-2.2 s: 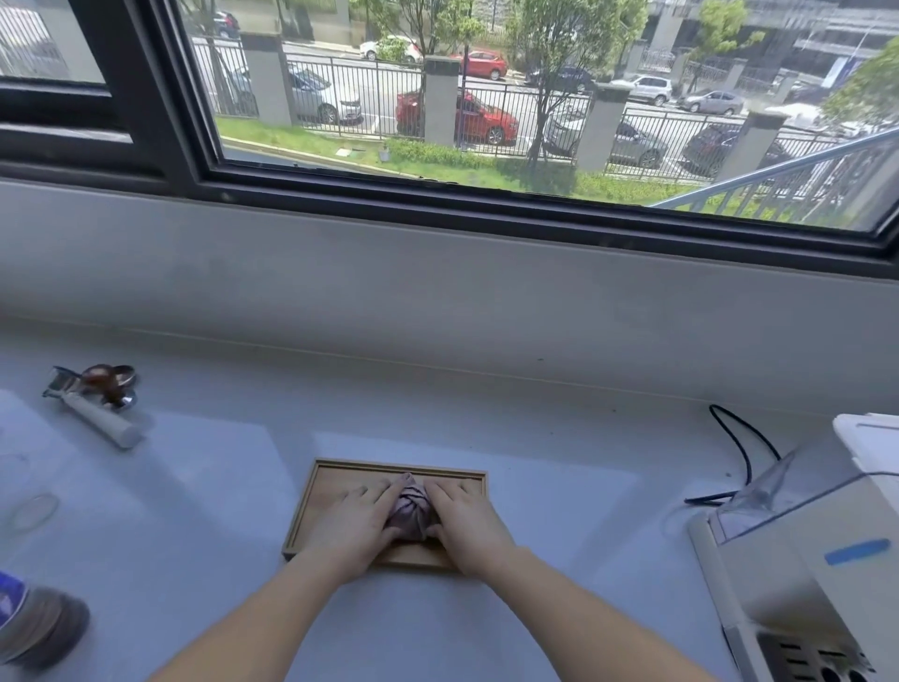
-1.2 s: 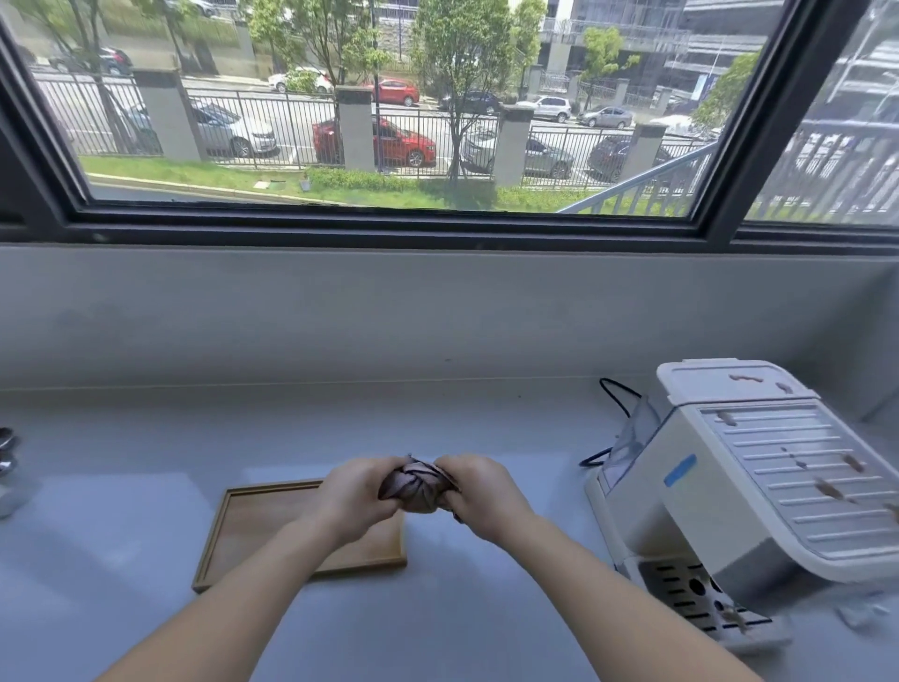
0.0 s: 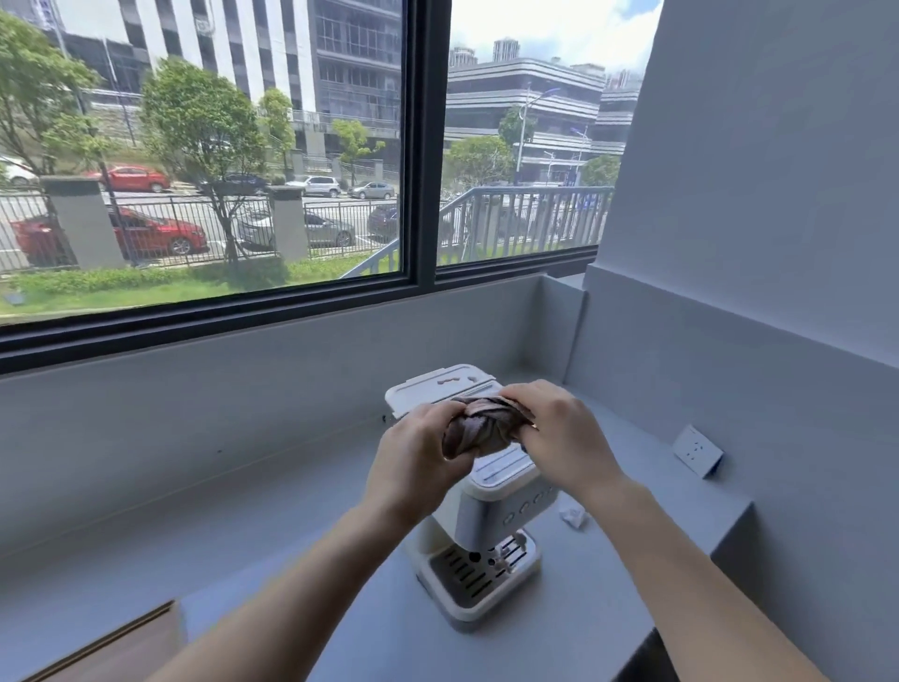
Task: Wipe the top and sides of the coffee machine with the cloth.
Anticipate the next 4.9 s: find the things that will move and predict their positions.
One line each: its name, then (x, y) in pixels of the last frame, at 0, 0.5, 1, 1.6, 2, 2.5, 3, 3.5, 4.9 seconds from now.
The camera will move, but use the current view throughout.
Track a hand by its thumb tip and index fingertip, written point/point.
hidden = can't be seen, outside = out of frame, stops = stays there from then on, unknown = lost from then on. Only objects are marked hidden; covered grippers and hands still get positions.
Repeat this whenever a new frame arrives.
gray-brown cloth: (485, 426) (538, 435) (550, 427) (537, 447) (532, 422) (525, 450) (509, 408) (492, 427) (481, 407)
left hand: (468, 458)/(464, 410) (524, 486)/(505, 437) (501, 468)/(486, 473) (494, 468)/(486, 465) (488, 469)/(483, 467) (487, 471)/(483, 463) (486, 469)/(481, 466) (486, 466)/(481, 466) (483, 476)/(484, 466)
right hand: (526, 429)/(497, 398) (557, 432)/(534, 392) (549, 437)/(547, 426) (536, 464)/(533, 457) (541, 435)/(534, 433) (523, 467)/(518, 459) (509, 417)/(510, 417) (496, 441)/(477, 435) (479, 425)/(463, 408)

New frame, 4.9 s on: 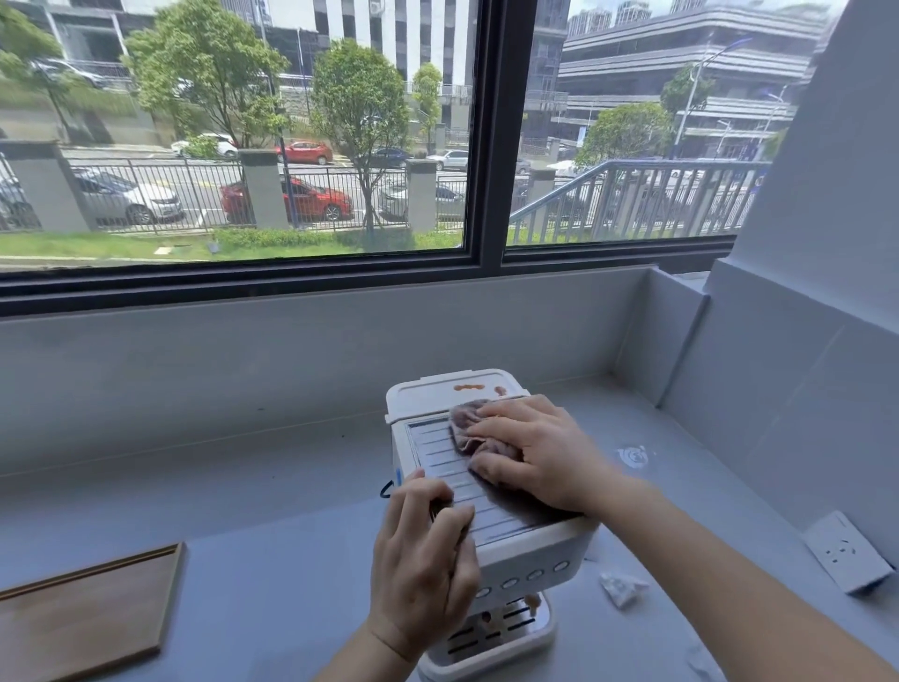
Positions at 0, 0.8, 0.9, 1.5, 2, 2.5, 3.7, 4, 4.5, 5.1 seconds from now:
gray-brown cloth: (480, 433) (557, 401) (570, 377) (490, 406) (506, 405) (477, 413) (486, 403) (453, 402) (408, 401) (413, 383)
right hand: (475, 455)/(464, 427) (548, 386)/(538, 384) (565, 343)/(555, 338) (492, 419)/(497, 420) (507, 417)/(510, 412) (474, 430)/(471, 414) (488, 420)/(489, 421) (456, 420)/(448, 403) (416, 415)/(406, 403) (409, 392)/(401, 387)

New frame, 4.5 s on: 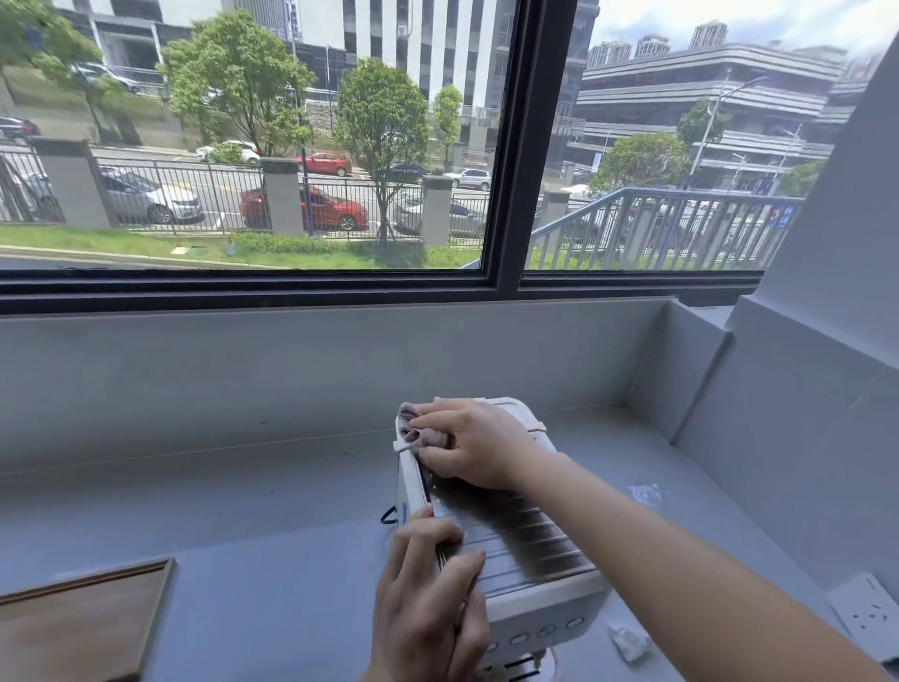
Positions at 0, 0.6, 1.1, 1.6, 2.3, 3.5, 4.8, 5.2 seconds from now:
gray-brown cloth: (419, 429) (424, 410) (495, 398) (497, 404) (435, 444) (490, 548) (409, 410) (385, 501)
left hand: (455, 574)/(470, 554) (461, 572)/(473, 553) (464, 577)/(474, 555) (463, 568)/(474, 555) (478, 588)/(464, 567) (514, 580)/(522, 558) (416, 392)/(419, 395) (397, 478)/(393, 473)
right hand: (426, 445)/(416, 430) (420, 420)/(411, 413) (491, 405)/(491, 417) (495, 410)/(505, 428) (433, 430)/(423, 426) (570, 474)/(562, 482) (565, 463)/(556, 476) (564, 464)/(557, 479)

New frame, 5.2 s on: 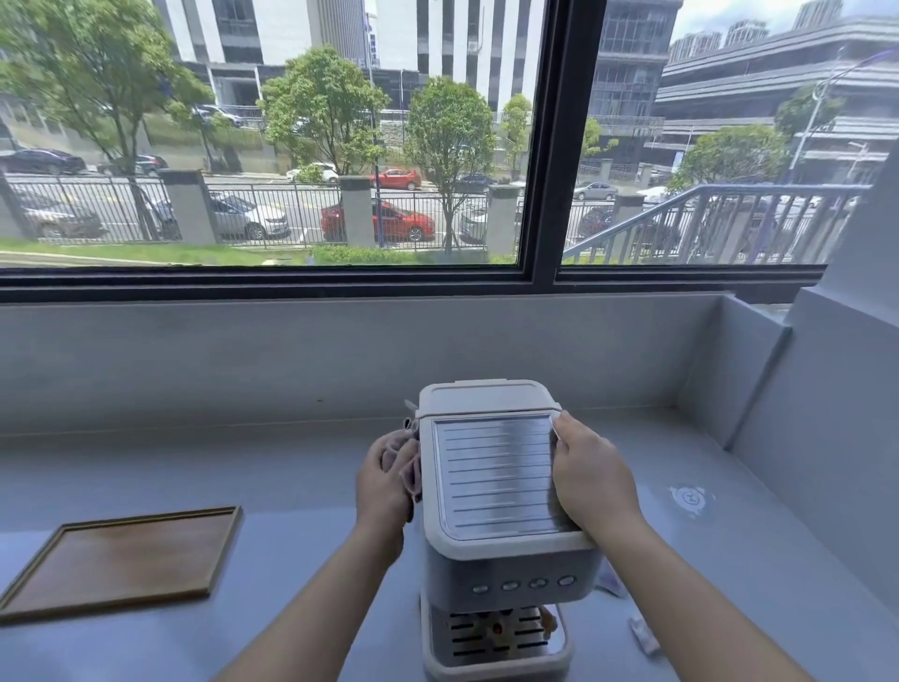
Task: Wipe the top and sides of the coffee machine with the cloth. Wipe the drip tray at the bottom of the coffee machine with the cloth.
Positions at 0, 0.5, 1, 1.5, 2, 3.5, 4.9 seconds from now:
gray-brown cloth: (406, 461) (420, 590) outside outside outside (563, 661) (544, 611)
left hand: (417, 441)/(415, 438) (421, 563)/(421, 552) (472, 661)/(480, 658) outside/(594, 673) outside/(435, 642) outside/(447, 640) outside/(445, 643)
right hand: (571, 437)/(563, 450) (590, 438)/(570, 426) (605, 601)/(601, 595) outside/(561, 648) outside/(625, 640) outside/(551, 660) (556, 619)/(535, 627)

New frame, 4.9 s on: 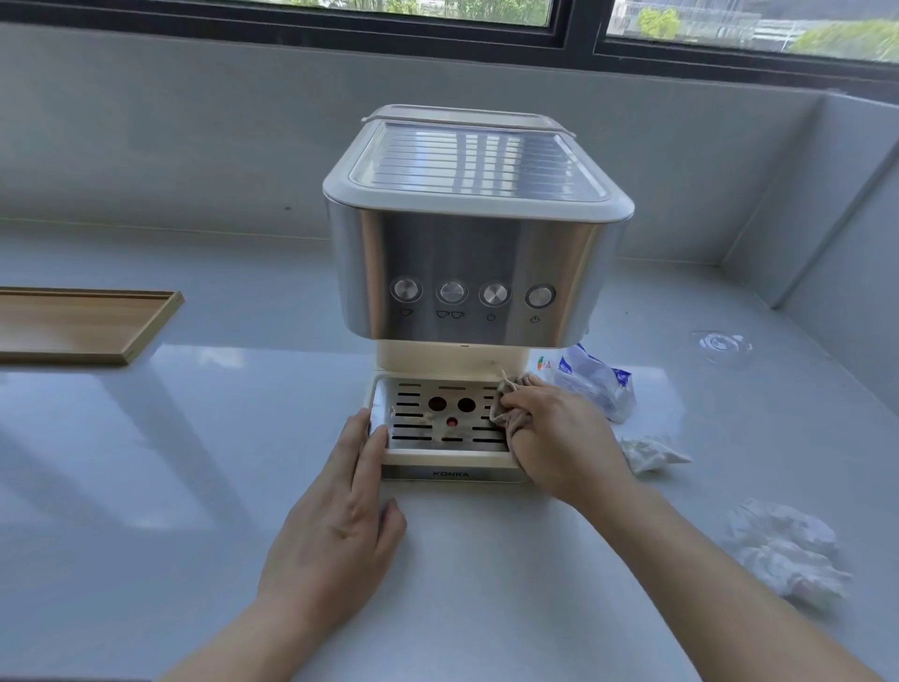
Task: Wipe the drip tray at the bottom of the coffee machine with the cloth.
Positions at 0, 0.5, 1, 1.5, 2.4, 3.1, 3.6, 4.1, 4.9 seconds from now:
gray-brown cloth: (513, 406) (500, 402) (500, 423) (481, 429) (477, 423) (451, 432) (451, 409) (446, 406) (394, 409)
right hand: (526, 415)/(499, 423) (513, 404)/(485, 408) (522, 436)/(490, 442) (495, 449)/(469, 443) (453, 446)/(457, 408) (450, 470)/(436, 436) (447, 439)/(438, 401) (440, 430)/(432, 403) (387, 425)/(382, 397)

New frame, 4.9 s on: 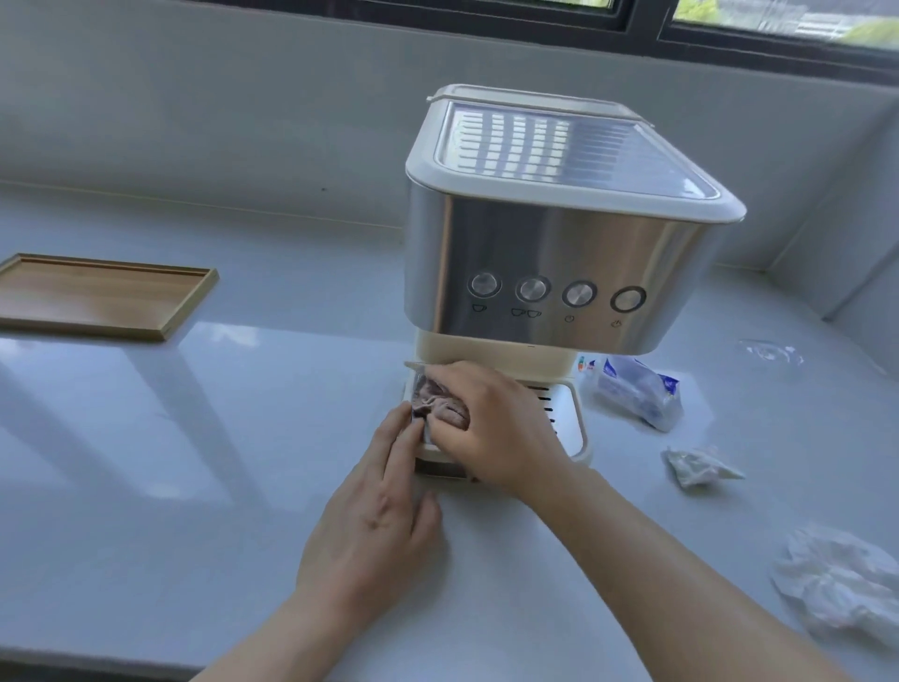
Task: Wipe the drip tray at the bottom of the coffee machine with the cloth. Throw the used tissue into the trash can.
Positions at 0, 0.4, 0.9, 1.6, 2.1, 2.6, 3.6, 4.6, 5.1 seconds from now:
gray-brown cloth: (438, 404) (482, 425) (482, 426) (448, 427) (427, 423) (504, 519) (581, 518) (215, 618) (31, 485)
left hand: (425, 491)/(422, 411) (441, 503)/(432, 416) (498, 471)/(496, 418) (441, 455)/(448, 432) (418, 432)/(423, 414) (532, 576)/(514, 532) (443, 535)/(441, 506) outside/(230, 590) outside/(11, 471)
right hand: (432, 420)/(426, 390) (553, 429)/(546, 395) (544, 431)/(544, 406) (547, 431)/(543, 403) (548, 433)/(544, 404) (599, 437)/(588, 408) (571, 567)/(599, 507) outside/(211, 570) (16, 530)/(41, 440)

